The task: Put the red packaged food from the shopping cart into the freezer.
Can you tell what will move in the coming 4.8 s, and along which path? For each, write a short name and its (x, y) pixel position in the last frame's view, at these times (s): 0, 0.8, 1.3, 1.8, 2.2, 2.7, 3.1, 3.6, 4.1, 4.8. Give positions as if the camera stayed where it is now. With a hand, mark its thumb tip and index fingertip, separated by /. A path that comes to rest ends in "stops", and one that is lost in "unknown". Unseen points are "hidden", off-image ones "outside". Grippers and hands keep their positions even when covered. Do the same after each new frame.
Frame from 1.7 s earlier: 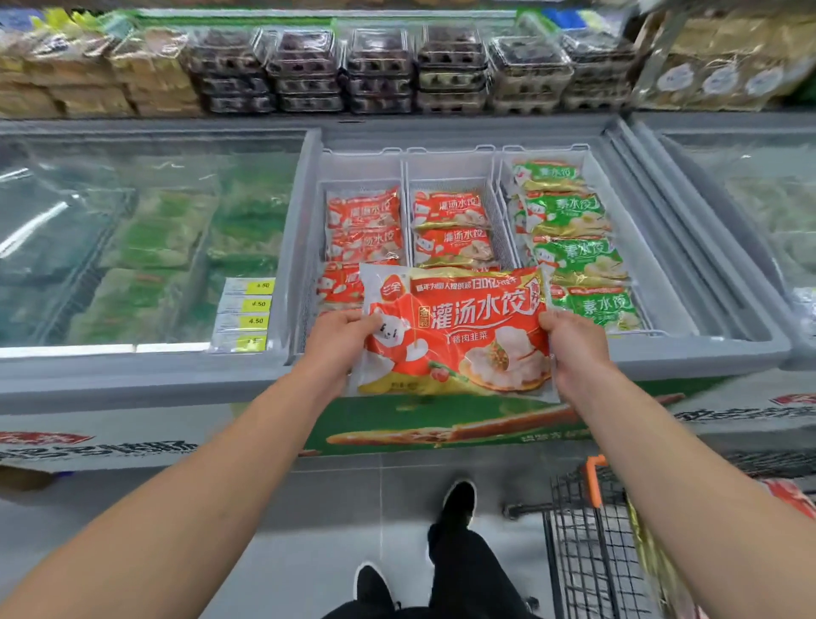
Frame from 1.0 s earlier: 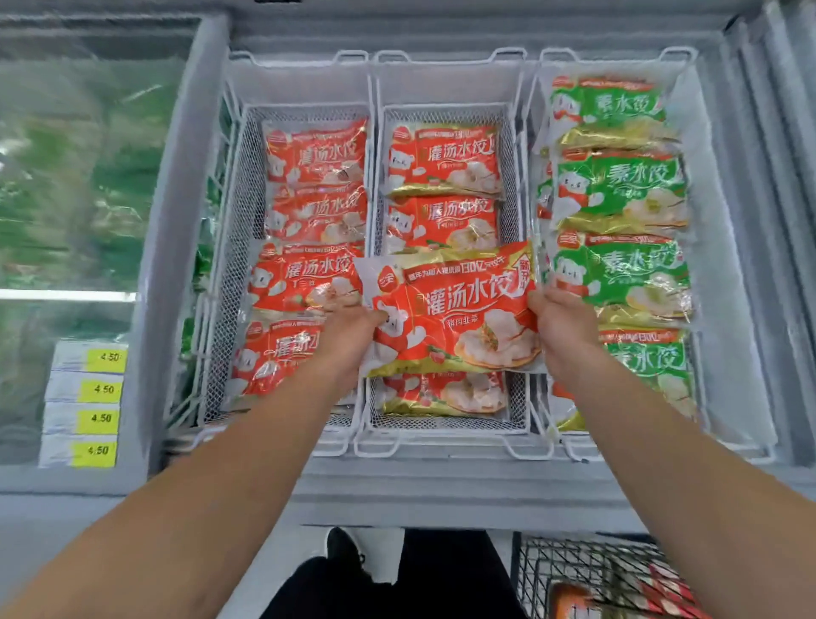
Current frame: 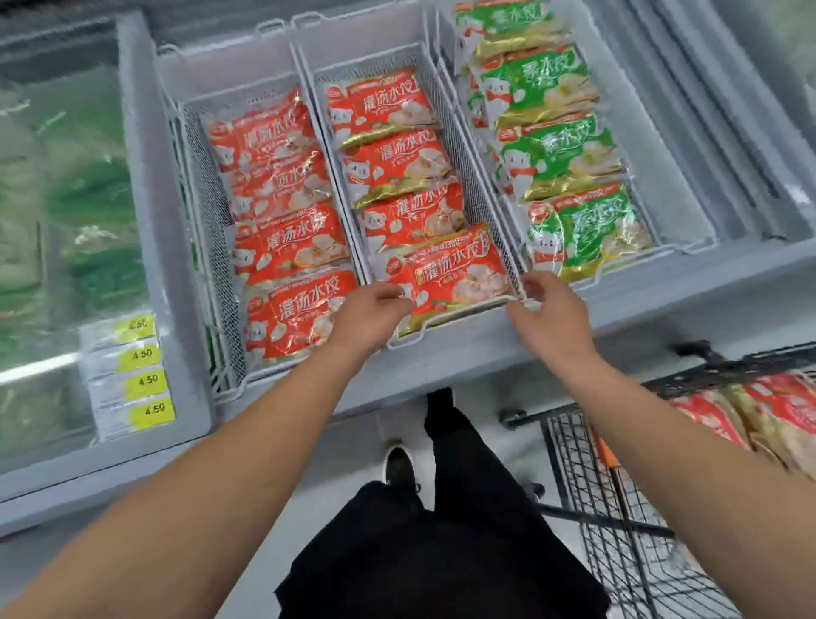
red dumpling bag with clear edges: (708, 419) (708, 419) (708, 419) (708, 419) (708, 419) (700, 454) (705, 483) (697, 483) (791, 516) outside
left hand: (412, 303)/(404, 294) (589, 477)/(592, 434) (762, 553)/(745, 512) (782, 534)/(748, 511) (707, 489)/(693, 480) (683, 475)/(683, 485) (672, 471)/(669, 482) (665, 443)/(668, 452) (762, 489)/(753, 502) outside
right hand: (511, 303)/(520, 280) (698, 574)/(726, 545) outside outside/(815, 568) (750, 529)/(754, 525) (739, 504)/(732, 504) (731, 518)/(746, 516) (752, 520)/(748, 513) outside outside

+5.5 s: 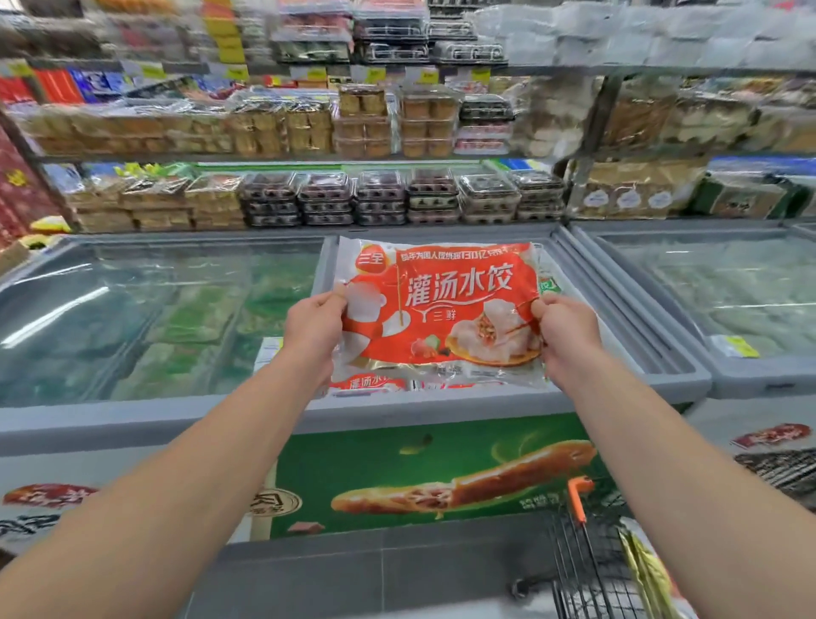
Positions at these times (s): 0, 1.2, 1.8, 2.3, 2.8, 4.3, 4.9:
red dumpling bag with clear edges: (440, 310) (453, 271) (454, 328) (451, 335) stops
left hand: (344, 289)/(360, 299) (413, 255)/(412, 262) (429, 308)/(421, 320) (428, 311)/(422, 318) (427, 301)/(421, 304) (695, 585)/(680, 574) (714, 580)/(708, 577)
right hand: (533, 307)/(521, 301) (499, 252)/(493, 252) (482, 301)/(479, 303) (469, 314)/(471, 318) (468, 304)/(473, 308) outside outside

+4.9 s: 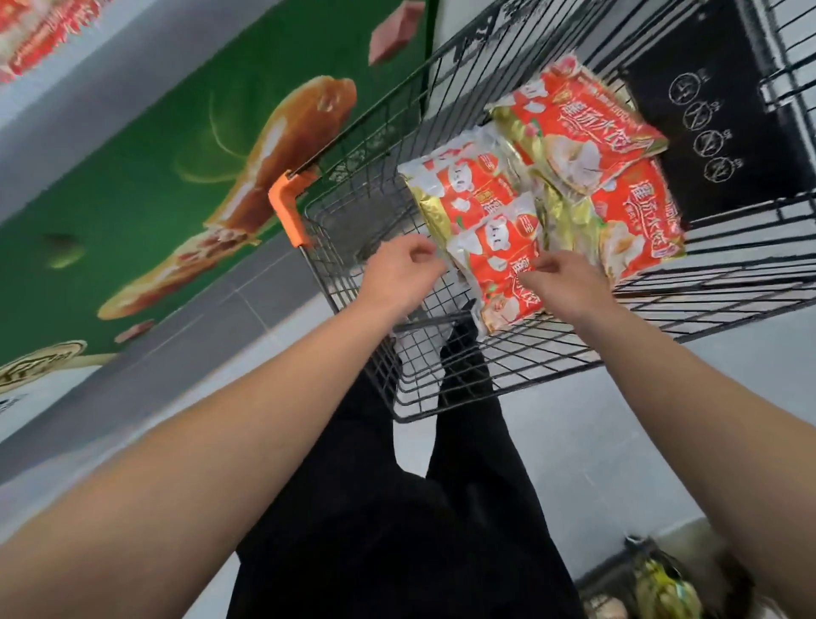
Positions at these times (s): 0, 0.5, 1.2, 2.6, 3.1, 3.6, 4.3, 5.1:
red dumpling bag with clear edges: (502, 265) (510, 257) (456, 275) (297, 277) outside outside outside outside
left hand: (444, 256)/(444, 248) (488, 234)/(486, 217) (407, 270)/(408, 260) (92, 332)/(117, 347) outside outside outside outside
right hand: (518, 270)/(529, 259) (521, 250)/(522, 232) (499, 283)/(505, 276) (469, 180)/(441, 208) (3, 193)/outside outside outside outside

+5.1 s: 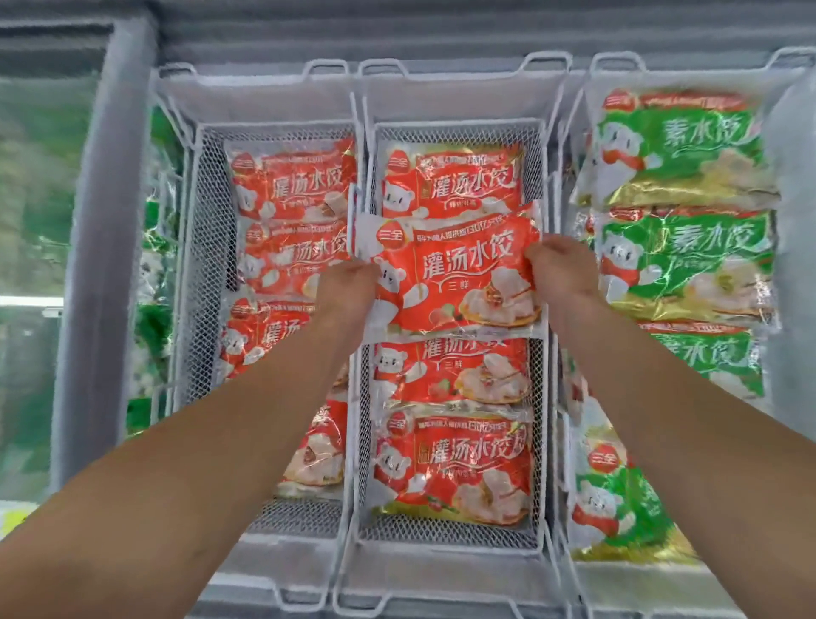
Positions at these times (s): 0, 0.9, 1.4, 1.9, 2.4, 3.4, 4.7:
left hand: (378, 268)/(380, 273) (328, 597)/(333, 528) outside outside outside outside outside
right hand: (532, 251)/(523, 250) (482, 609)/(511, 557) outside outside outside outside outside

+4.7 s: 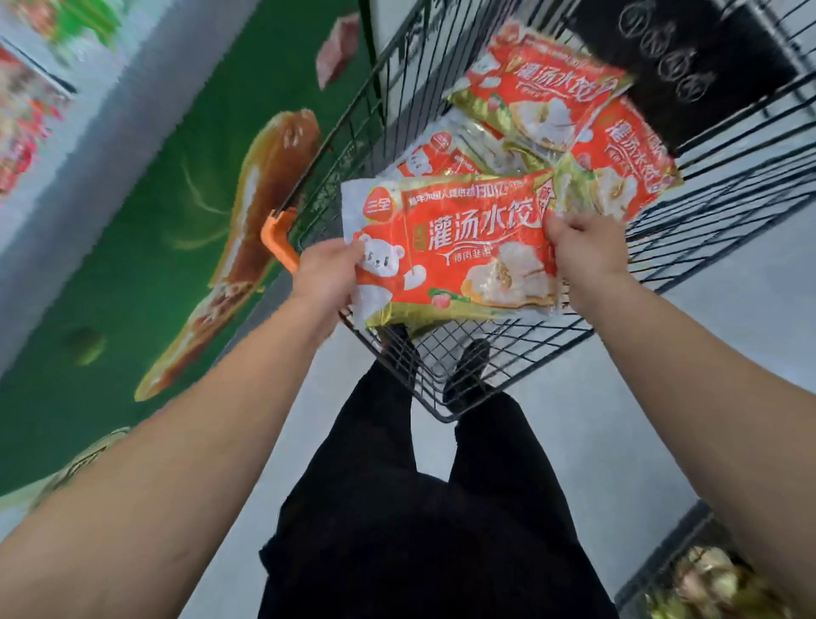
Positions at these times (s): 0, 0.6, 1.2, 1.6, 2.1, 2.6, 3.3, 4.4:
red dumpling bag with gold trim: (453, 249) (378, 381) (7, 600) outside outside outside outside outside
left hand: (370, 241)/(375, 259) (210, 469)/(240, 470) outside outside outside outside outside outside
right hand: (544, 213)/(539, 236) (522, 287)/(519, 298) (60, 398)/(54, 423) outside outside outside outside outside

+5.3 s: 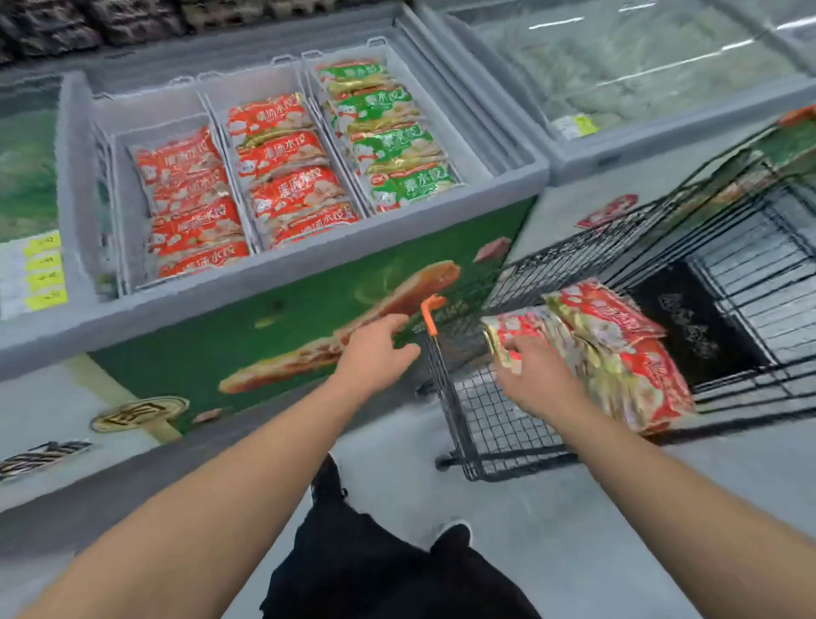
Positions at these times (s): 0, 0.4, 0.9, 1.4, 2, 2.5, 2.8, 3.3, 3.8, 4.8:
red dumpling bag with gold trim: (513, 334) (513, 334) (513, 334) (513, 334) (532, 357) (524, 373) (522, 377) (528, 388) (551, 371) (469, 353)
left hand: (414, 349)/(408, 320) (512, 383)/(498, 357) (542, 371)/(525, 362) (520, 370)/(499, 367) (513, 375)/(513, 378) (491, 374)/(486, 373) (479, 361)/(466, 359) (484, 394)/(483, 391) (499, 367)/(499, 370) (371, 376)/(384, 390)
right hand: (497, 368)/(504, 345) (578, 415)/(582, 394) (586, 399)/(588, 385) (559, 385)/(554, 370) (555, 404)/(540, 372) (556, 392)/(556, 377) (550, 399)/(551, 401) (565, 395)/(563, 391) (598, 370)/(593, 368) (559, 321)/(545, 331)

